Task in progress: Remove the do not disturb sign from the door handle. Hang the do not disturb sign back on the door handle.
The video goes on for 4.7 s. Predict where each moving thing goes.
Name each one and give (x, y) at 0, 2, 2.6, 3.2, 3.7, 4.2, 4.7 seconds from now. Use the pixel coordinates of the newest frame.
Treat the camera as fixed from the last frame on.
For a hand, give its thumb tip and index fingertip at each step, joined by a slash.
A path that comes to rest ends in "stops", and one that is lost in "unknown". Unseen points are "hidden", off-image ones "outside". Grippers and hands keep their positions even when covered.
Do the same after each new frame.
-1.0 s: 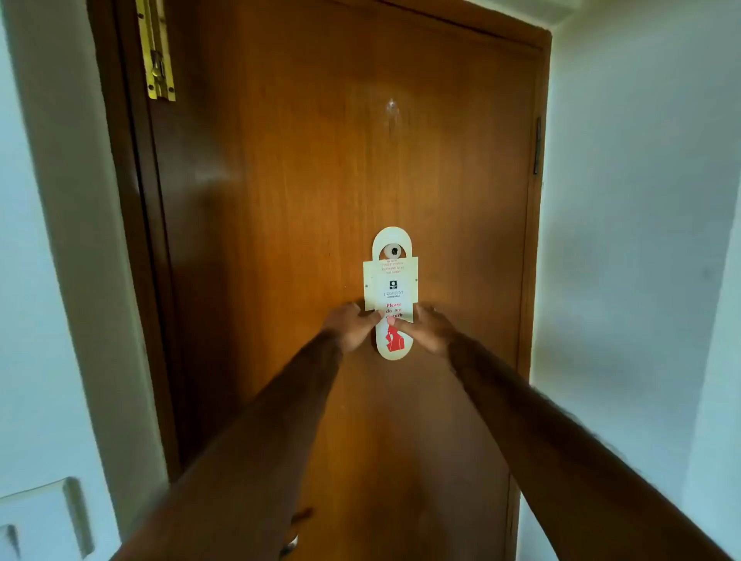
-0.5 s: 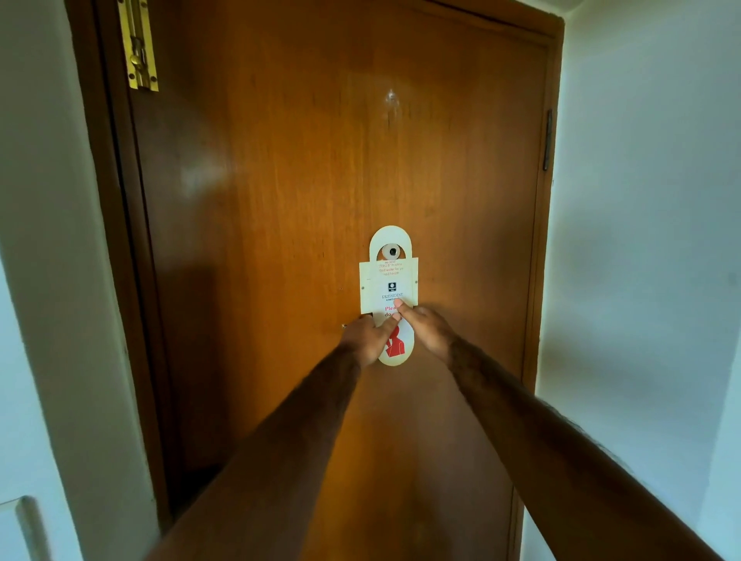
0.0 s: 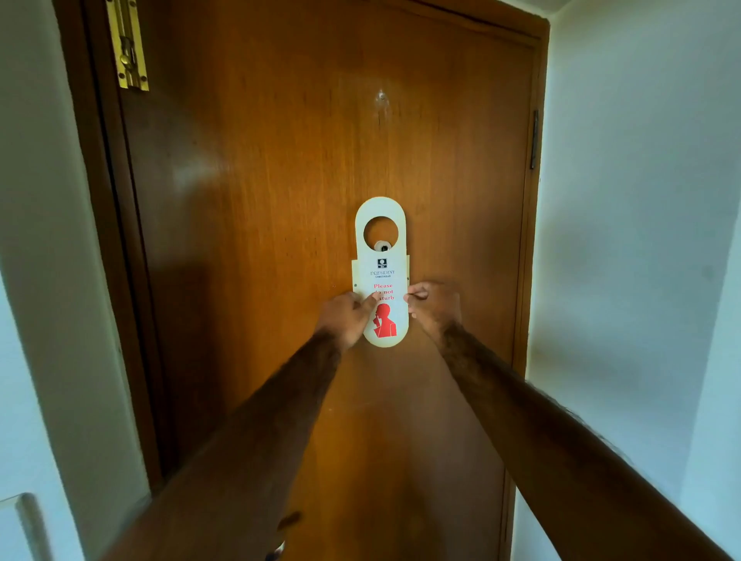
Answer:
white do not disturb sign: (383, 272) (199, 409) (186, 424) (83, 545) outside hidden hidden
brown wooden door with peephole: (336, 283) (336, 283) (314, 399) (320, 450) (324, 505) outside (346, 425)
left hand: (381, 298)/(370, 295) (191, 412)/(190, 402) (192, 421)/(187, 410) (183, 470)/(182, 464) outside outside outside
right hand: (401, 297)/(407, 292) outside/(234, 560) outside outside outside outside outside

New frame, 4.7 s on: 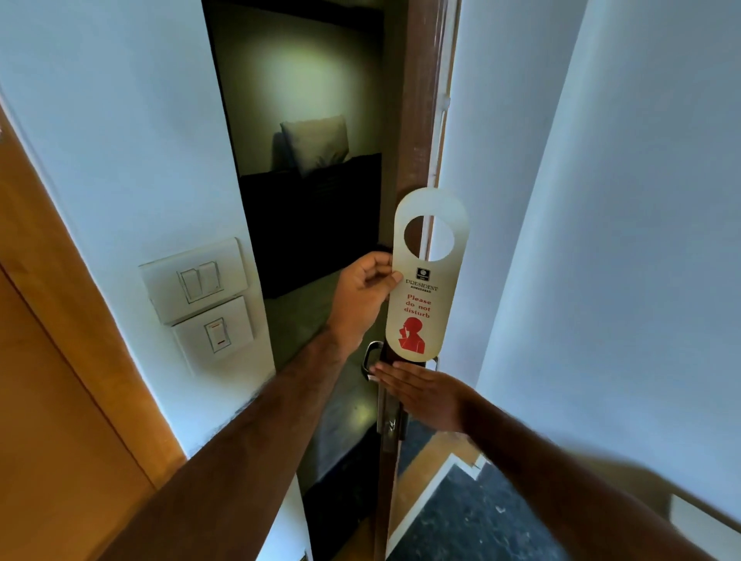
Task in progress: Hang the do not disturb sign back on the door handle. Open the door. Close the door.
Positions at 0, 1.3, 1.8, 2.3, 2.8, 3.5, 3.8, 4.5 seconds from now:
white do not disturb sign: (423, 276) (424, 337) (427, 363) (431, 393) (431, 393) hidden hidden hidden
brown wooden door with peephole: (399, 191) (479, 256) (485, 258) (478, 263) (468, 207) (390, 308) (379, 288) (353, 224)
left hand: (396, 276)/(401, 268) (401, 364)/(405, 362) (444, 416)/(445, 400) (419, 406)/(414, 374) (484, 274)/(481, 235) (400, 253)/(413, 223) (358, 249)/(383, 228) (309, 219)/(297, 181)
right hand: (411, 392)/(380, 372) (498, 403)/(472, 378) (503, 418)/(470, 383) (499, 417)/(464, 377) (463, 413)/(429, 379) (398, 410)/(369, 396) (385, 387)/(382, 355) (323, 351)/(318, 331)

